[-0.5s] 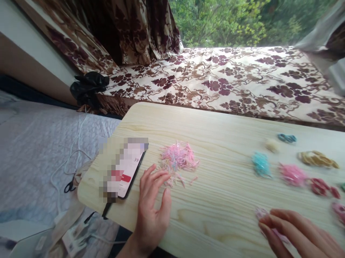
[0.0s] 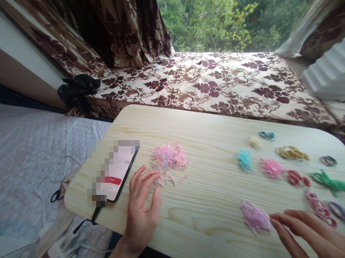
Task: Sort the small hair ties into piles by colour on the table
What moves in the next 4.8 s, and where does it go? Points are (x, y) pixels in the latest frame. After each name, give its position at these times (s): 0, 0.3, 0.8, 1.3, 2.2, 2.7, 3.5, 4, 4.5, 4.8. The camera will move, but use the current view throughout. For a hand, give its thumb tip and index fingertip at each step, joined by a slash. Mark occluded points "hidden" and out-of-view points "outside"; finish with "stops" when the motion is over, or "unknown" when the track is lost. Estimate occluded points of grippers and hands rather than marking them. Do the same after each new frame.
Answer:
small pink hair tie: (183, 178) (183, 178) (181, 177) (183, 179) (276, 181) (283, 169) hidden hidden hidden hidden
small pink hair tie: hidden hidden hidden hidden hidden hidden (184, 164) (186, 165) (187, 170) (188, 179)
small pink hair tie: hidden hidden hidden hidden hidden hidden (183, 163) (186, 164) (187, 168) (188, 176)

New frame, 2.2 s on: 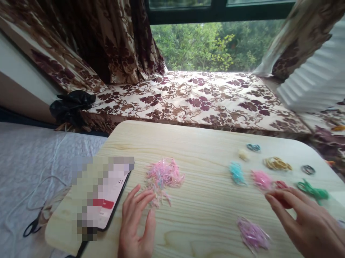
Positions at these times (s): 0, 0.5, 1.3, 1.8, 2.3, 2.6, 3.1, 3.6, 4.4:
small pink hair tie: (266, 193) (271, 181) hidden hidden hidden hidden hidden hidden hidden
small pink hair tie: hidden hidden (179, 181) (181, 182) (182, 187) (183, 198) (181, 209) stops
small pink hair tie: hidden hidden (178, 180) (181, 181) (182, 185) (183, 194) (182, 201) (182, 201) (189, 200)
right hand: (264, 196)/(265, 198) (275, 180)/(273, 184) (192, 188)/(181, 179) (194, 188)/(183, 181) (198, 191)/(184, 182) (198, 201)/(185, 192) (205, 210)/(194, 204) unknown

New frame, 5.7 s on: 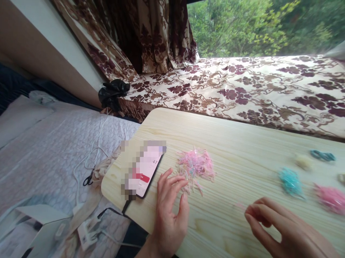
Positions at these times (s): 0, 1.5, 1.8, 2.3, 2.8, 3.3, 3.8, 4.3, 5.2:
small pink hair tie: (239, 206) (239, 206) (239, 206) (239, 206) (239, 206) (244, 193) (328, 217) outside outside

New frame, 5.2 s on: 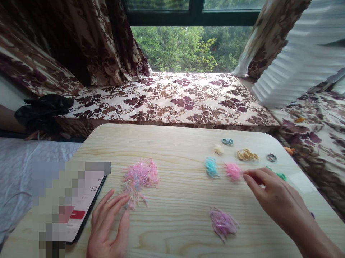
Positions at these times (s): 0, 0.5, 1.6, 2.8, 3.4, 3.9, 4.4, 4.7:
left hand: (125, 213)/(129, 199) (125, 213)/(129, 199) (125, 212)/(129, 199) (126, 211)/(130, 199) (125, 213)/(130, 201) (123, 213)/(129, 198) (119, 214)/(125, 199) (118, 214)/(123, 197)
right hand: (245, 175)/(243, 178) (240, 177)/(235, 176) unknown

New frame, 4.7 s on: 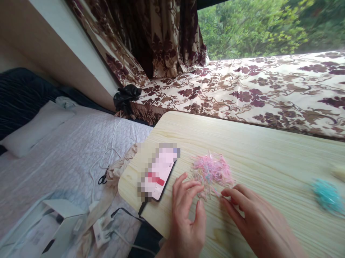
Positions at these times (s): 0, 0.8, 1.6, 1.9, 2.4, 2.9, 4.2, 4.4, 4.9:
small cream hair tie: (219, 196) (232, 201) (229, 204) (228, 201) (298, 206) outside hidden hidden hidden
small cream hair tie: hidden (224, 208) (224, 208) (224, 208) (224, 208) (224, 208) (231, 211) (239, 213) outside
right hand: (225, 196)/(223, 201) (235, 195)/(236, 206) (232, 202)/(233, 210) (234, 197)/(236, 212) (300, 205)/(303, 218) outside (236, 204)/(239, 220) (242, 207)/(246, 224) outside

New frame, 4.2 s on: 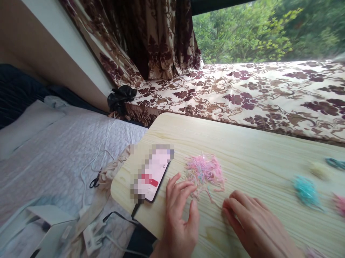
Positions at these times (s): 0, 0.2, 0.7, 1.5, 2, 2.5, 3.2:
small cream hair tie: (222, 209) (229, 210) (342, 189) hidden hidden hidden hidden
small pale hair tie: hidden hidden hidden hidden hidden (216, 193) (222, 202)
right hand: (226, 202)/(228, 217) (231, 204)/(234, 220) (344, 186)/(341, 196) (336, 194)/(331, 191) (237, 208)/(224, 190) (238, 210)/(218, 191) (235, 210)/(222, 203)

